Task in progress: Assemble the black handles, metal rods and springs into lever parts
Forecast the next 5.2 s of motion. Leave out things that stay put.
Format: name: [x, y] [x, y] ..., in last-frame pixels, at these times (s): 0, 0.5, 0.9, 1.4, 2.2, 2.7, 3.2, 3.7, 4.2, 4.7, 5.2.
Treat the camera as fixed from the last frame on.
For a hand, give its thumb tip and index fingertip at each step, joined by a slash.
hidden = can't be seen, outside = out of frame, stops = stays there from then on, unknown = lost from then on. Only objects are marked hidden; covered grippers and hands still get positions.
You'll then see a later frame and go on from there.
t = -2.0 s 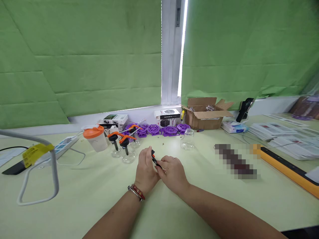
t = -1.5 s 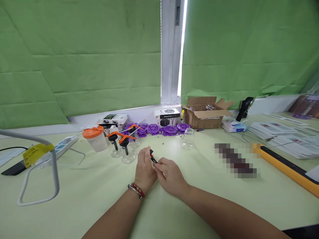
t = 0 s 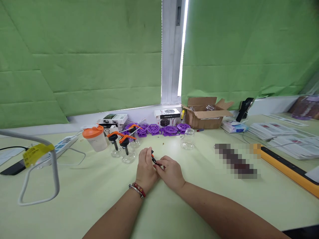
black pump head with metal spout: [153, 157] [153, 157] [153, 157] [154, 158] [154, 159] [154, 158] [154, 159] [154, 159] [151, 156] [137, 147] [116, 142]
orange lever: [153, 156] hidden hidden hidden hidden hidden hidden hidden [152, 154] [146, 147] [128, 140]
black plastic tube handle: [157, 163] [157, 163] [157, 163] [157, 162] [157, 163] [158, 163] [157, 163] [158, 164] [157, 165] [144, 157] [109, 154]
left hand: [154, 163]/[153, 148] [155, 163]/[155, 148] [156, 163]/[155, 148] [156, 162]/[155, 148] [156, 163]/[156, 149] [157, 163]/[156, 148] [155, 163]/[156, 148] [156, 163]/[155, 148] [160, 168]/[152, 147] [151, 161]/[133, 143] [104, 162]/[109, 137]
right hand: [157, 165]/[155, 165] [158, 165]/[155, 167] [158, 165]/[156, 167] [158, 165]/[157, 166] [158, 166]/[158, 166] [157, 165]/[156, 165] [158, 165]/[156, 168] [157, 165]/[155, 168] [160, 162]/[159, 163] [160, 176]/[154, 171] [142, 184]/[134, 175]

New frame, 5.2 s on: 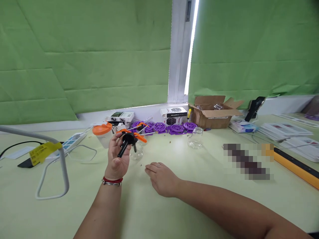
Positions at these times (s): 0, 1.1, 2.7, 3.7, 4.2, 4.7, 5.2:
black pump head with metal spout: [129, 139] [150, 148] hidden [152, 154] [152, 154] [154, 154] [149, 154]
orange lever: [140, 137] [159, 150] hidden [158, 150] [158, 150] [158, 150] [156, 149]
black plastic tube handle: [122, 150] [155, 160] [163, 161] [182, 151] [184, 149] [185, 149] [185, 152]
left hand: [119, 158]/[121, 134] [160, 166]/[150, 143] unknown
right hand: [152, 180]/[144, 171] [170, 143]/[169, 145] [167, 164]/[167, 166] [186, 152]/[184, 153] [189, 149]/[187, 151] [187, 151]/[184, 151] [186, 153]/[183, 154]

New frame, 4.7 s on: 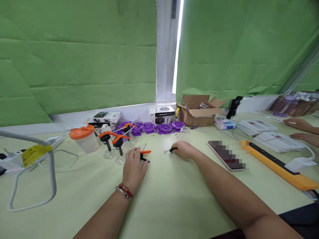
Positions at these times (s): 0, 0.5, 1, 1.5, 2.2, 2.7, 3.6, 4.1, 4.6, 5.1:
left hand: [147, 161]/[143, 149] [165, 156]/[167, 153] [164, 153]/[166, 155] [162, 154]/[163, 150] [162, 153]/[162, 152] [163, 152]/[164, 154] [163, 152]/[165, 153] [162, 148]/[165, 147] [161, 146]/[163, 146] [163, 148]/[164, 149]
right hand: [175, 151]/[172, 152] [174, 154]/[171, 154] [177, 154]/[175, 155] [172, 150]/[169, 150] [171, 148]/[169, 149] [172, 146]/[169, 148] [169, 147]/[166, 148] [168, 150]/[165, 150] [168, 150]/[165, 150] [172, 147]/[168, 147]

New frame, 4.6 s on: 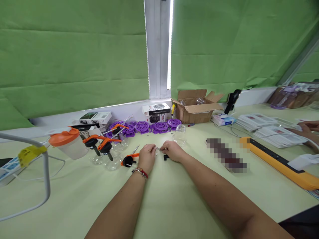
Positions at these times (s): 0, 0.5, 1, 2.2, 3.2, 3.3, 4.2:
small metal spring: [158, 149] [160, 150] [160, 155] [161, 152] [161, 153] [160, 153] [160, 155]
left hand: [155, 148]/[157, 148] [157, 150]/[158, 151] [158, 157]/[158, 154] [158, 154]/[157, 156] [158, 154]/[157, 157] [158, 154]/[157, 157] [126, 165]/[127, 168]
right hand: [163, 152]/[160, 151] [167, 148]/[163, 148] [169, 161]/[167, 154] [165, 150]/[158, 149] [166, 152]/[160, 152] [165, 151]/[159, 152] [133, 164]/[133, 168]

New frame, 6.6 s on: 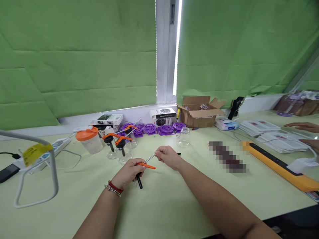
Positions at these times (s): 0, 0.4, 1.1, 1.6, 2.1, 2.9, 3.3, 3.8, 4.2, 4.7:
black pump head with metal spout: [138, 171] [137, 171] [136, 172] [136, 171] [137, 170] [137, 158] [144, 162] [147, 158] [148, 160] [144, 158]
orange lever: [148, 166] [147, 167] [146, 167] [146, 167] [146, 168] [145, 159] [150, 167] [153, 163] [154, 163] [149, 163]
left hand: [147, 168]/[146, 171] [145, 169]/[145, 172] [144, 169]/[144, 171] [143, 169]/[144, 171] [145, 172]/[143, 168] [146, 159]/[144, 157] [151, 166]/[144, 158] [143, 157]/[144, 155] [144, 161]/[146, 157] [141, 155]/[140, 160]
right hand: [154, 153]/[157, 156] [154, 152]/[157, 157] [154, 154]/[156, 155] [160, 147]/[158, 146] [157, 149]/[156, 149] [149, 158]/[151, 158] [148, 158]/[148, 157] [150, 152]/[148, 153] [152, 154]/[149, 153] [149, 156]/[148, 153]

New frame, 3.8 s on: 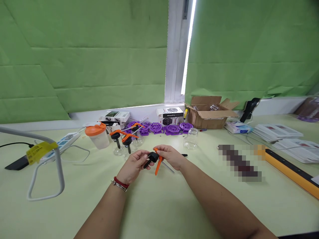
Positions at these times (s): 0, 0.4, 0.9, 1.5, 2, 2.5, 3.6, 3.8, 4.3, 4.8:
black pump head with metal spout: [154, 157] [154, 159] [151, 157] [153, 161] [150, 160] [147, 169] [142, 165] [144, 167] [119, 171] [93, 177]
orange lever: [159, 163] [160, 163] [155, 162] [156, 168] [155, 163] [150, 173] [165, 156] [150, 151] [150, 151] [154, 152]
left hand: [149, 156]/[150, 154] [150, 160]/[153, 156] [148, 154]/[146, 159] [151, 154]/[149, 162] [151, 152]/[148, 161] [154, 159]/[150, 164] [145, 156]/[143, 161] [149, 163]/[145, 165] [127, 169]/[121, 169] [122, 155]/[117, 149]
right hand: [156, 152]/[154, 152] [158, 154]/[155, 153] [155, 156]/[154, 153] [155, 154]/[155, 156] [160, 149]/[161, 151] [159, 155]/[159, 156] [159, 149]/[159, 151] [149, 151]/[151, 154] [152, 155]/[149, 154] [126, 153]/[131, 145]

